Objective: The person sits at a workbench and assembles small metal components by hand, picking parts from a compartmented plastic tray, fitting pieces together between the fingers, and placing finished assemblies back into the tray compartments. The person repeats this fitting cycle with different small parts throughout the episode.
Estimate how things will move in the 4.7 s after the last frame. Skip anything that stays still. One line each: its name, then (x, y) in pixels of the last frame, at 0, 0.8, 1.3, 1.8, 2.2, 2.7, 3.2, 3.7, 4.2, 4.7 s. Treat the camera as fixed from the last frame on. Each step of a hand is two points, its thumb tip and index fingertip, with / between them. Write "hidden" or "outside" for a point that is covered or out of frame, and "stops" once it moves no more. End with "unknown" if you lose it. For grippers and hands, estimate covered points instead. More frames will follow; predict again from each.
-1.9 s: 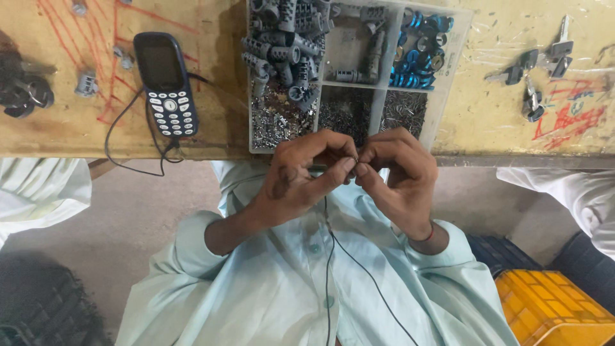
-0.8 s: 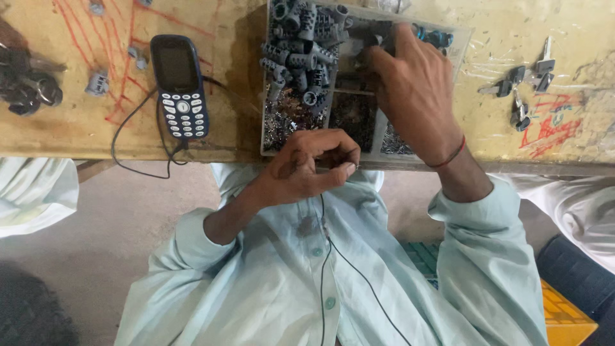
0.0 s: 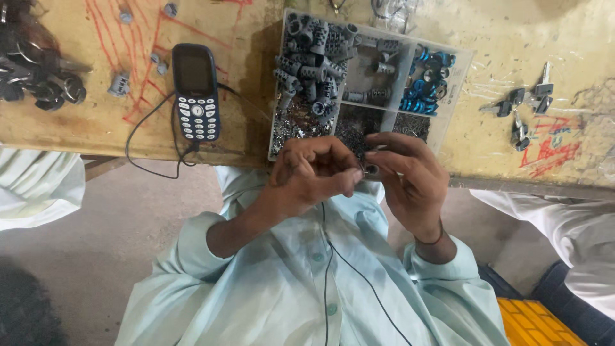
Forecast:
grey lock cylinder: (371, 169) (360, 169) (363, 167) (360, 162) (358, 162) (364, 166) (371, 170) (360, 185) (357, 169) (399, 144)
blue metal lock cap: hidden hidden hidden hidden hidden (405, 137) (374, 175) (368, 172) (362, 169) (400, 148)
pair of black-headed keys: (507, 104) (507, 104) (507, 104) (507, 104) (507, 104) (507, 104) (507, 104) (507, 104) (489, 156) (475, 146)
left hand: (355, 177)/(354, 172) (354, 173)/(350, 170) (359, 174)/(361, 162) (357, 170)/(358, 160) (355, 169)/(357, 160) (356, 175)/(359, 167) (356, 187)/(364, 178) (358, 197)/(371, 177) (362, 172)/(373, 155) (358, 195)/(367, 180)
right hand: (384, 164)/(377, 157) (379, 171)/(368, 159) (429, 69)/(435, 76) (423, 80)/(431, 80) (424, 80)/(432, 71) (413, 135)/(414, 129) (385, 176)/(381, 168) (364, 193)/(358, 156) (487, 148)/(480, 145) (375, 201)/(363, 159)

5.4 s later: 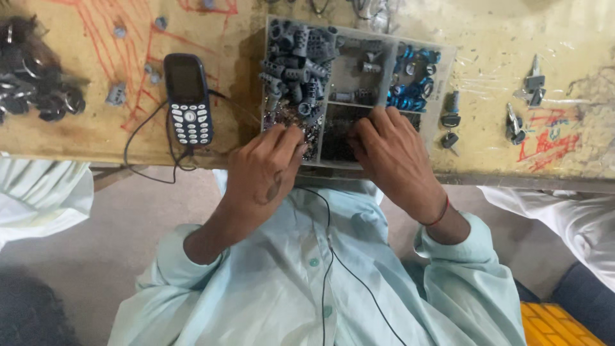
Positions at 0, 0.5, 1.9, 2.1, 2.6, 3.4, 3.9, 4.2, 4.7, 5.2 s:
grey lock cylinder: (371, 67) (371, 67) (371, 67) (371, 67) (371, 67) (371, 67) (369, 128) (368, 161) (357, 163) (359, 165)
left hand: (302, 148)/(296, 141) (297, 150)/(299, 140) (343, 165)/(346, 156) (345, 163)/(347, 156) (351, 169)/(351, 160) (347, 183)/(350, 176) (349, 164)/(356, 161) (359, 165)/(356, 165) (355, 167)/(349, 167) (355, 175)/(357, 164)
right hand: (351, 147)/(358, 137) (352, 146)/(355, 137) (366, 150)/(366, 146) (391, 154)/(397, 146) (387, 157)/(391, 151) (361, 184)/(370, 172) (380, 96)/(380, 73) (387, 161)/(371, 146) (384, 170)/(364, 155) (411, 82)/(416, 76)

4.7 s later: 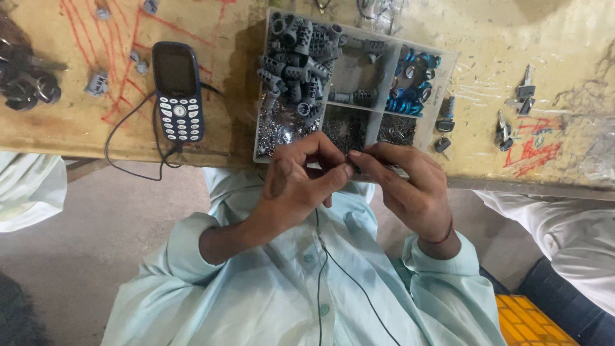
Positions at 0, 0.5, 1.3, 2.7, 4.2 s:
grey lock cylinder: (448, 107) (448, 107) (448, 107) (362, 149) (344, 150)
grey lock cylinder: (354, 166) (355, 169) hidden (357, 178) (358, 183)
blue metal lock cap: (447, 116) (447, 116) (447, 116) (372, 153) (352, 154)
pair of black-headed keys: (444, 134) (444, 134) (444, 134) (386, 167) (373, 177)
left hand: (350, 168)/(343, 168) (349, 177)/(352, 165) (348, 184)/(345, 180) (350, 185)/(361, 166) (356, 196)/(360, 182)
right hand: (378, 171)/(359, 157) (408, 84)/(413, 78) (374, 176)/(367, 164) (378, 178)/(408, 172) (355, 202)/(372, 164)

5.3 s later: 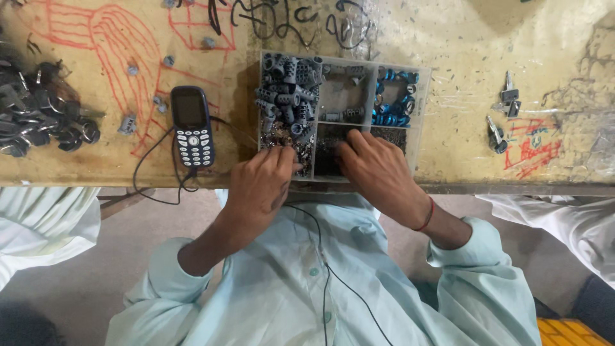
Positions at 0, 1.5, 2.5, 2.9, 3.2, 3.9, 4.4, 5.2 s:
left hand: (293, 171)/(288, 165) (345, 177)/(352, 162) (346, 176)/(349, 171) (340, 174)/(339, 170) (344, 181)/(346, 172) (360, 195)/(366, 187) (376, 187)/(379, 178) (376, 178)/(382, 171)
right hand: (343, 165)/(348, 156) (359, 170)/(350, 170) (371, 165)/(375, 152) (390, 166)/(396, 160) (386, 179)/(390, 173) (379, 201)/(378, 196) (382, 189)/(396, 183) (383, 182)/(395, 176)

